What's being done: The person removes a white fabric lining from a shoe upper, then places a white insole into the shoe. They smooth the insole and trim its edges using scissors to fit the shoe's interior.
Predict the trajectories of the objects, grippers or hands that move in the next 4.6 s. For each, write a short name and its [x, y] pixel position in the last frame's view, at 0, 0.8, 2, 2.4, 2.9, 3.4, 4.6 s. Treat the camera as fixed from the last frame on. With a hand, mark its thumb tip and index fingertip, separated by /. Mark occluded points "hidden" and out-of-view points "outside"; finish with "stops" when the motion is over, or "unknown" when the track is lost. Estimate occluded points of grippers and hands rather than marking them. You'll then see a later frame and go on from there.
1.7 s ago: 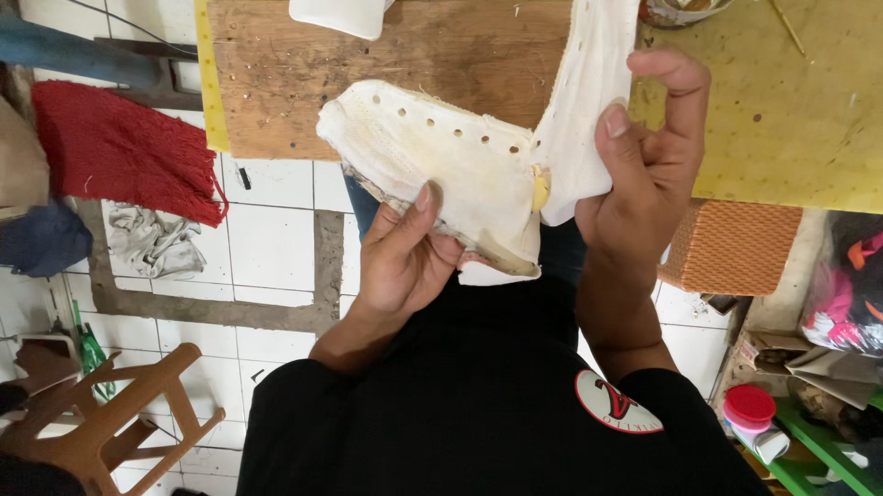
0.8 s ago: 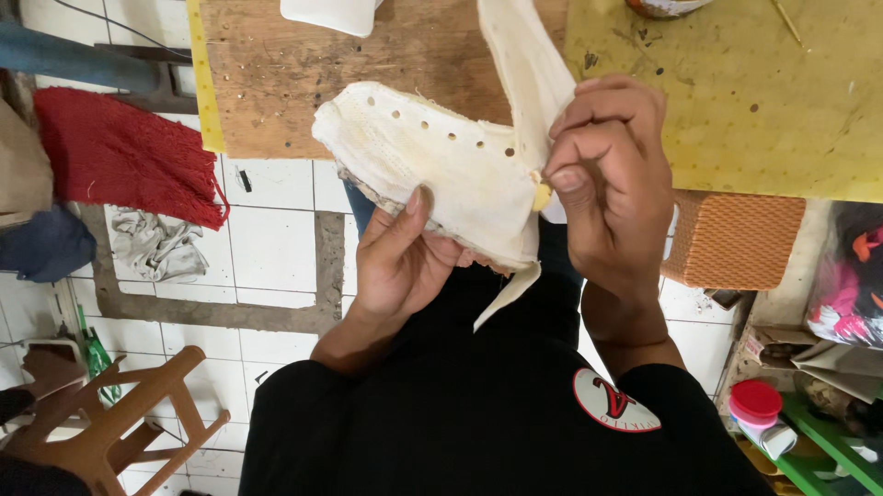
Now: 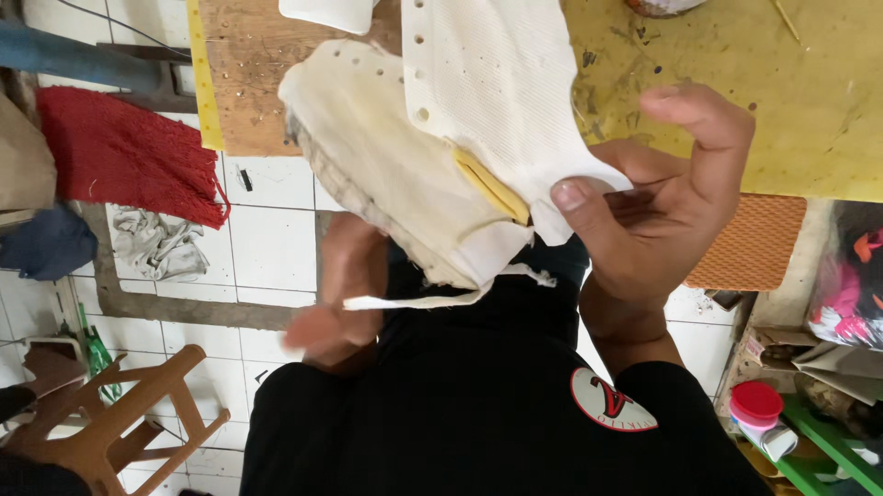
white canvas shoe upper: [455, 152] [438, 194] [434, 209] [475, 185] [478, 185] [481, 187] [482, 193]
left hand: [282, 344]/[384, 195] [429, 245]/[424, 269] [486, 258]/[478, 237] [459, 212]/[427, 142] [487, 208]/[440, 156] [468, 198]/[397, 119] [475, 189]/[442, 134]
right hand: [564, 171]/[652, 110] [509, 334]/[569, 213] [498, 240]/[485, 238] [516, 190]/[515, 203] [513, 188]/[509, 199] [549, 165]/[553, 176] [519, 188]/[510, 101]

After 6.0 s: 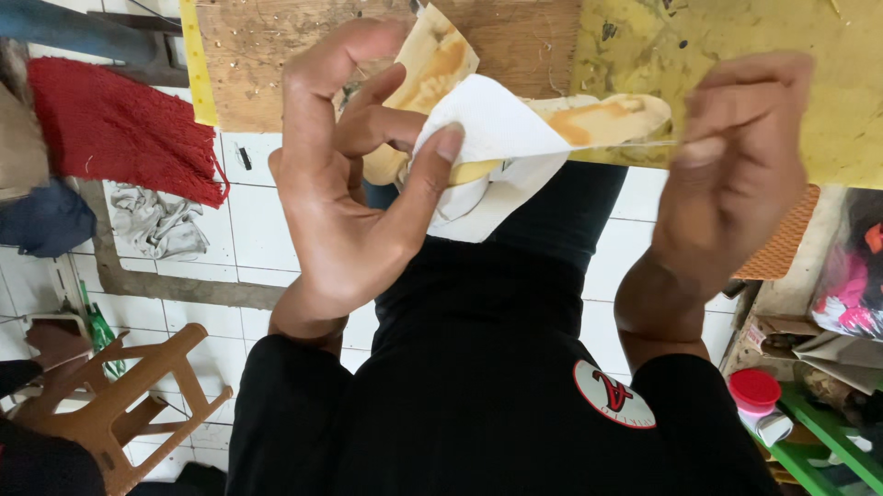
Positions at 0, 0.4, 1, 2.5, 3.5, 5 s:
white canvas shoe upper: [483, 141] [458, 120] [487, 190] [463, 153] [471, 163] [473, 144]
left hand: [453, 129]/[390, 51] [414, 100]/[339, 27] [492, 201]/[453, 120] [450, 177]/[421, 108] [460, 176]/[444, 167] [465, 170]/[445, 168]
right hand: [705, 128]/[680, 138] [771, 183]/[764, 225] [505, 185]/[520, 137] [535, 190]/[537, 158] [485, 172]/[480, 165] [495, 144]/[501, 135]

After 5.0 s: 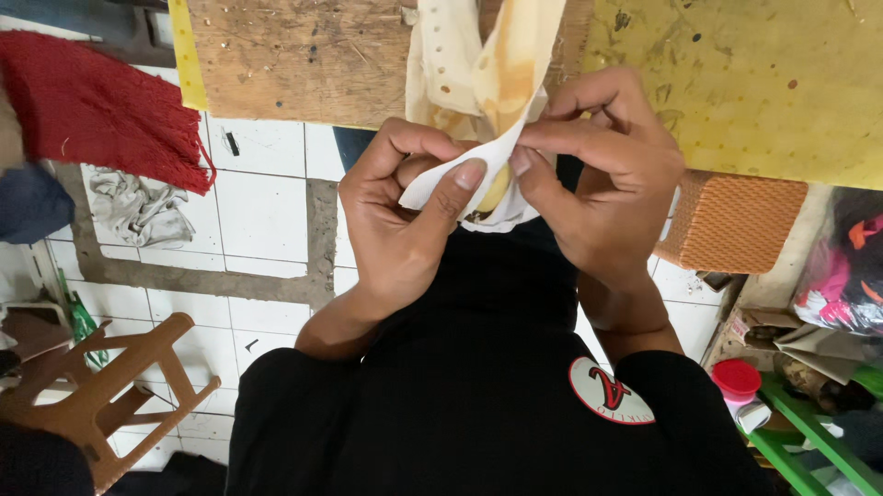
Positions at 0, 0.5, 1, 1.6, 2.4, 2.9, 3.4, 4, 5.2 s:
white canvas shoe upper: [486, 138] [485, 123] [495, 150] [483, 151] [490, 145] [499, 162] [498, 161] [494, 158] [486, 131]
left hand: [478, 166]/[455, 163] [484, 176]/[469, 163] [461, 170]/[436, 174] [463, 166]/[437, 173] [468, 180]/[436, 184] [476, 189]/[446, 190] [455, 180]/[429, 183] [492, 200]/[483, 167] [483, 170]/[432, 88]
right hand: [509, 138]/[516, 129] [512, 140]/[512, 140] [578, 108]/[584, 115] [514, 150]/[509, 141] [507, 149]/[514, 152] [538, 153]/[545, 166] [717, 92]/[694, 105] [518, 142]/[533, 164] [509, 140]/[502, 138]

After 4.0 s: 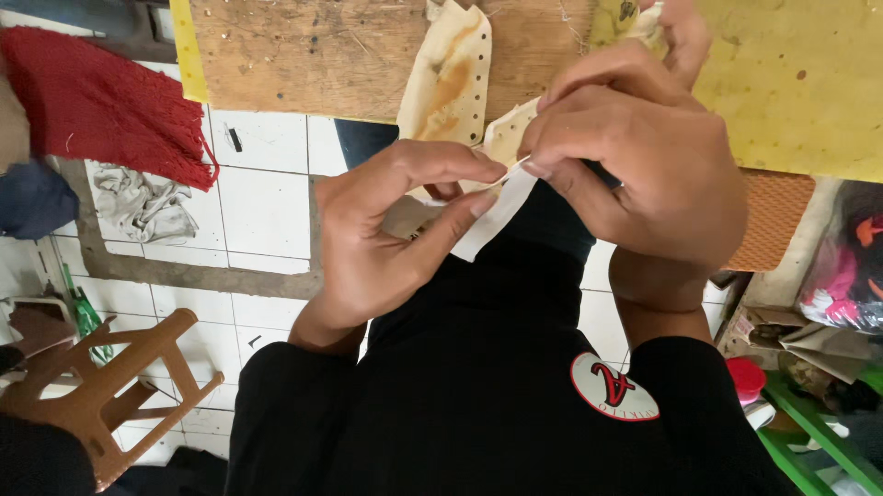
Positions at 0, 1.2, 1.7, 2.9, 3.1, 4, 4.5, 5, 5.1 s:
white canvas shoe upper: [494, 152] [486, 124] [488, 131] [494, 153] [499, 142] [492, 141] stops
left hand: [491, 195]/[483, 160] [483, 164]/[431, 81] [474, 160]/[414, 78] [470, 170]/[459, 98] [448, 165]/[437, 92] [462, 156]/[433, 207] [469, 147]/[440, 185] stops
right hand: [518, 136]/[533, 158] [508, 133]/[502, 131] [502, 143]/[509, 134] [522, 108]/outside [534, 83]/outside [535, 127]/outside [535, 109]/[588, 31] [523, 127]/[583, 34] [525, 118]/[599, 27]

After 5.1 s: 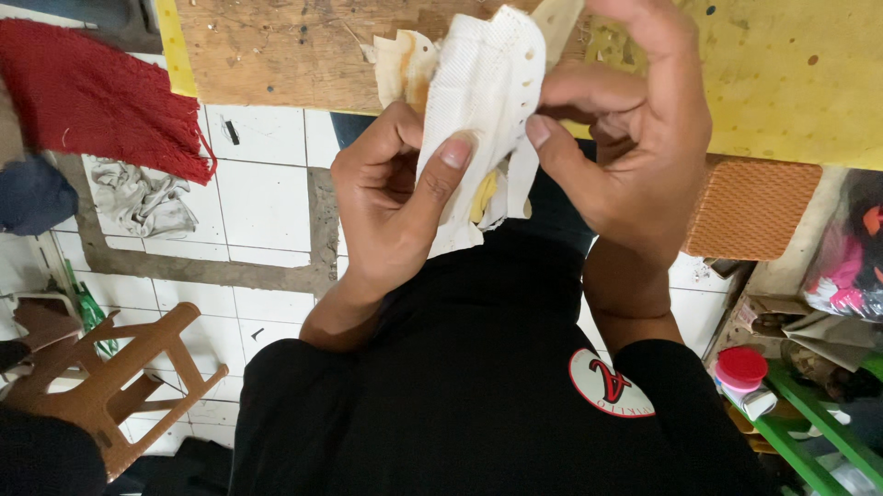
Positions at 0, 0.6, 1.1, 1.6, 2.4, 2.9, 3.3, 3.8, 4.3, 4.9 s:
white canvas shoe upper: [483, 131] [485, 131] [472, 140] [428, 115] [485, 139] [482, 122] [472, 125] [457, 123] stops
left hand: [464, 141]/[433, 177] [482, 163]/[470, 171] [431, 132]/[419, 144] [379, 78]/[370, 112] [454, 142]/[453, 152] [443, 141]/[450, 155] [427, 126]/[434, 144] [411, 110]/[411, 136] [409, 103]/[408, 134] [405, 109]/[400, 128]
right hand: [522, 107]/[600, 6] [526, 112]/[527, 123] [588, 104]/[593, 125] [621, 160]/[621, 168] [597, 55]/outside [685, 51]/[627, 91] [501, 145]/[535, 59] [496, 151]/[529, 69] [491, 173]/[525, 82] [489, 157]/[538, 91]

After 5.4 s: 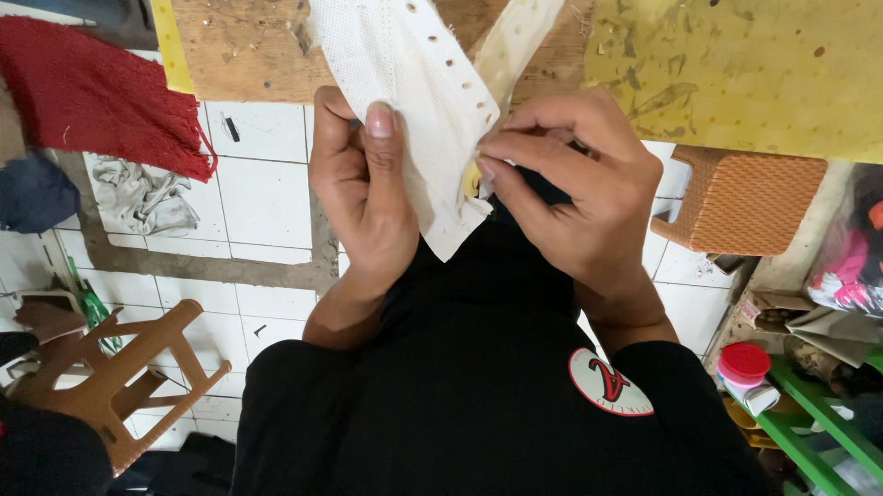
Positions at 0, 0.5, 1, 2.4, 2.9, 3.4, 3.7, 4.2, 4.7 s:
white canvas shoe upper: [435, 121] [438, 125] [455, 121] [473, 88] [486, 90] [460, 89] [435, 95] stops
left hand: [378, 114]/[384, 140] [391, 124]/[390, 149] [439, 136]/[404, 104] [438, 140]/[458, 143] [456, 136]/[471, 139] [485, 149]/[440, 156] [488, 163]/[449, 142] [485, 156]/[430, 163] [482, 150]/[437, 166]
right hand: [478, 144]/[482, 141] [502, 143]/[499, 157] [481, 131]/[581, 69] [487, 117]/[480, 124] [517, 135]/[517, 155] [516, 163]/[576, 146] [525, 174]/[578, 138] [521, 175]/[555, 149] [519, 176]/[520, 168]

